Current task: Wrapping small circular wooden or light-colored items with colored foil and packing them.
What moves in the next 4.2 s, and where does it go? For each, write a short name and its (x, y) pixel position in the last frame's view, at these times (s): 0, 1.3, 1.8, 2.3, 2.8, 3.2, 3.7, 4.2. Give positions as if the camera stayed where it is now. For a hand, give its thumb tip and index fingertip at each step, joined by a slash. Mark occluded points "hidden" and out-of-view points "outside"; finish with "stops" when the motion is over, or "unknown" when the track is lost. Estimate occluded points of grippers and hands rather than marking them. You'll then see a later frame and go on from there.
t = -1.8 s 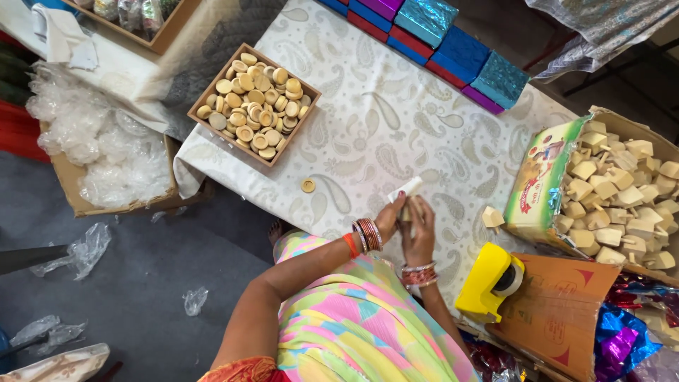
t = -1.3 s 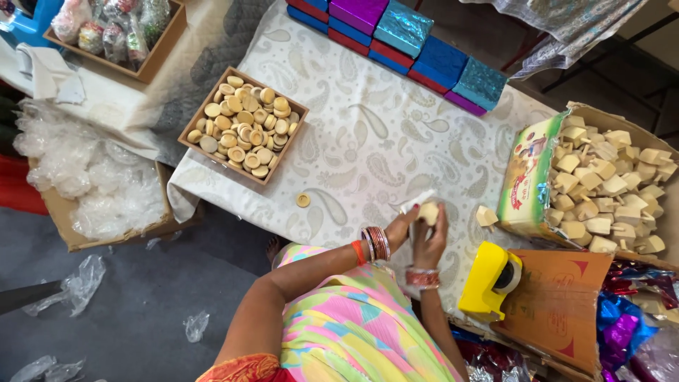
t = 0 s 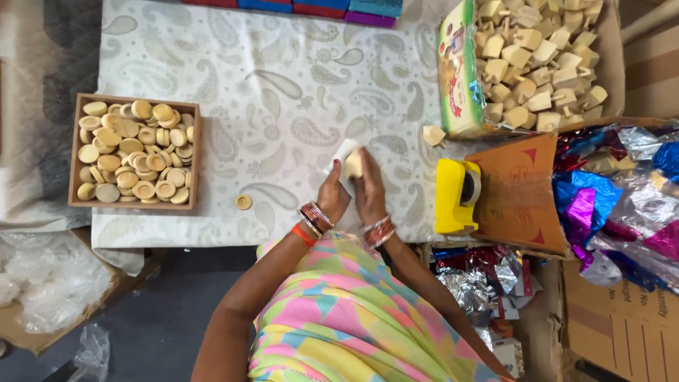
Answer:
wooden spinning top: (354, 163) (368, 160) (365, 151) (374, 154) (372, 153) (349, 181) stops
folded white sandpaper: (343, 157) (354, 172) (352, 171) (361, 181) (356, 179) (341, 165) (340, 162) (351, 166)
left hand: (336, 161)/(354, 155) (350, 170)/(368, 167) (346, 167)/(362, 161) (353, 176)/(369, 173) (348, 173)/(366, 170) (333, 166)/(349, 162) (331, 164)/(346, 162) (337, 166)/(359, 177)
right hand: (352, 175)/(359, 150) (366, 169)/(370, 147) (365, 163)/(376, 140) (371, 164)/(382, 142) (369, 164)/(380, 142) (350, 196)/(353, 168) (347, 198)/(349, 169) (341, 206)/(336, 186)

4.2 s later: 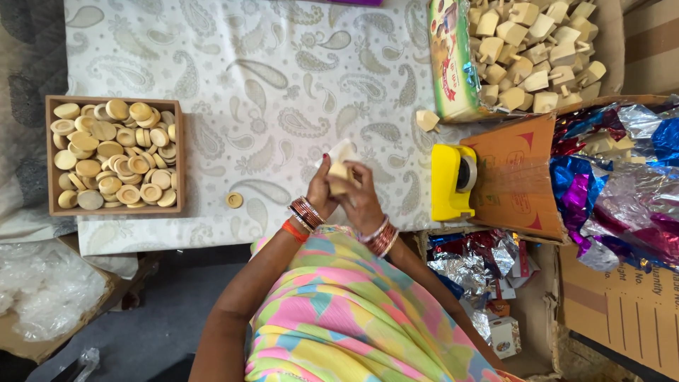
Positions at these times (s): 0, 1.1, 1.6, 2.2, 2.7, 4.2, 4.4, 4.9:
wooden spinning top: (338, 176) (339, 172) (339, 176) (350, 159) hidden (356, 134) (349, 145) (343, 153)
folded white sandpaper: (342, 156) (332, 153) (334, 155) (337, 154) (341, 144) (340, 142) (334, 136) (334, 131)
left hand: (327, 156)/(351, 166) (322, 157)/(340, 153) (322, 156)/(342, 155) (328, 155)/(348, 150) (329, 148)/(349, 145) (333, 143)/(358, 143) (325, 139)/(349, 135) (321, 137)/(343, 133)
right hand: (333, 199)/(326, 179) (338, 186)/(340, 157) (339, 188)/(341, 161) (345, 169)/(348, 144) (345, 168)/(342, 147) (357, 144)/(365, 116) (349, 156)/(356, 129) (345, 164)/(349, 135)

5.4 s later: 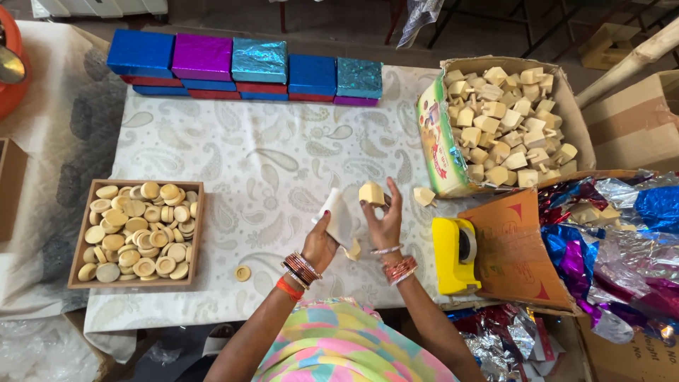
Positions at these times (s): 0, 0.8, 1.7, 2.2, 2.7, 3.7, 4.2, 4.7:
wooden spinning top: (370, 194) (335, 226) (342, 209) (339, 216) (340, 220) (367, 197) (347, 202) (356, 197)
folded white sandpaper: (336, 216) (332, 203) (334, 210) (334, 203) (335, 207) (338, 218) stops
left hand: (327, 212)/(344, 208) (316, 202)/(339, 198) (322, 206)/(343, 199) (317, 205)/(341, 199) (318, 208)/(342, 205) (322, 212)/(341, 207) (329, 216)/(349, 210) (330, 215)/(351, 208)
right hand: (364, 204)/(388, 179) (339, 238)/(340, 214) (348, 219)/(352, 196) (345, 226)/(347, 203) (345, 231)/(349, 207) (366, 206)/(380, 184) (348, 210)/(351, 190) (354, 208)/(364, 185)

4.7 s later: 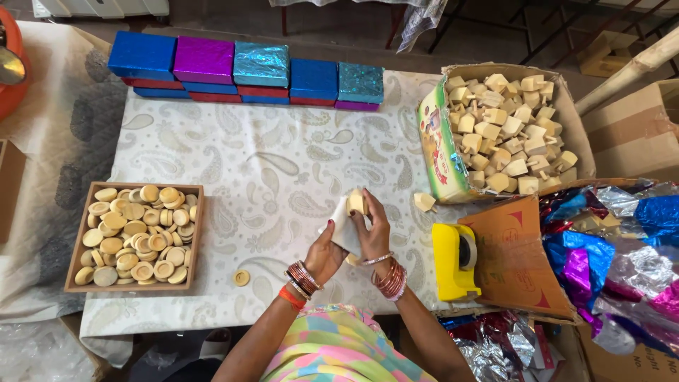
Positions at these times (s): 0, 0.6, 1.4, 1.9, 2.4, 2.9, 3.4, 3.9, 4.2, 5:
wooden spinning top: (356, 203) (343, 218) (356, 202) (360, 207) (344, 234) (332, 241) (348, 218) (348, 215) (333, 228) (349, 220)
folded white sandpaper: (342, 224) (334, 216) (341, 221) (345, 227) (336, 214) (335, 215) (336, 228) (336, 232) (327, 212) (336, 222)
left hand: (330, 220)/(351, 213) (325, 217)/(344, 211) (331, 220)/(351, 216) (332, 223)/(352, 219) (317, 217)/(341, 216) (314, 218)/(340, 217) (325, 224)/(347, 221) (325, 225)/(344, 221) (313, 218)/(334, 215) (330, 224)/(349, 220)
right hand: (354, 214)/(365, 190) (343, 230)/(352, 206) (355, 213)/(363, 188) (359, 216)/(367, 196) (338, 248)/(328, 228) (335, 254)/(334, 227) (351, 235)/(348, 210) (347, 226)/(350, 204) (332, 242)/(334, 221) (352, 229)/(356, 210)

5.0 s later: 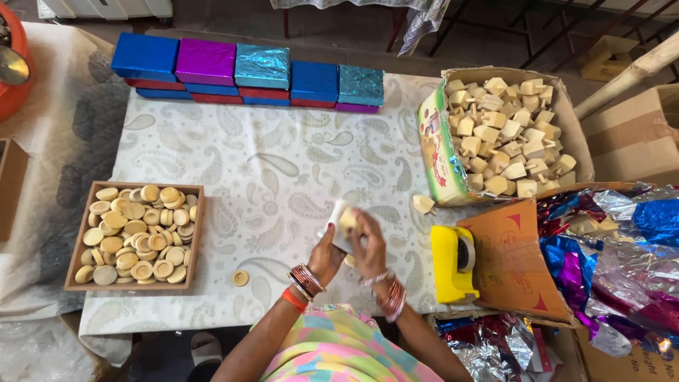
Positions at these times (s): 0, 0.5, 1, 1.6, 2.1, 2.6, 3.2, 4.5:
wooden spinning top: (349, 220) (367, 210) (343, 227) (336, 235) (335, 234) (337, 234) (344, 218) (342, 227)
left hand: (330, 224)/(349, 220) (332, 230)/(344, 227) (319, 216)/(341, 214) (315, 214)/(338, 212) (312, 211)/(335, 210) (315, 212)/(337, 210) (321, 214)/(346, 212) (322, 218)/(343, 214)
right hand: (352, 229)/(357, 210) (367, 217)/(374, 199) (339, 240)/(345, 218) (331, 245)/(338, 224) (332, 244)/(338, 222) (334, 245)/(340, 224) (336, 230)/(342, 210) (339, 237)/(346, 215)

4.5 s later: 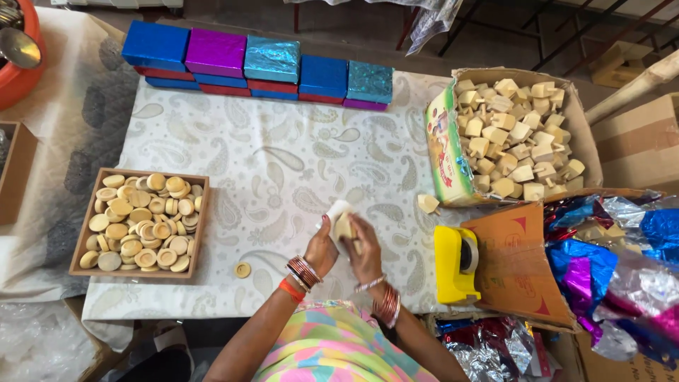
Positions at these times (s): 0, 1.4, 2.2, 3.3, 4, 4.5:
wooden spinning top: (345, 227) (358, 217) (341, 225) (345, 231) (323, 214) (315, 212)
folded white sandpaper: (337, 215) (344, 228) (332, 215) (336, 239) (309, 223) (301, 227)
left hand: (325, 217)/(346, 213) (334, 225)/(356, 220) (321, 217)/(344, 213) (326, 234)/(350, 225) (299, 218)/(320, 207) (287, 218)/(314, 210)
right hand: (341, 237)/(349, 215) (359, 226)/(367, 206) (344, 235)/(348, 214) (350, 239)/(351, 217) (324, 220)/(331, 201) (319, 222)/(322, 198)

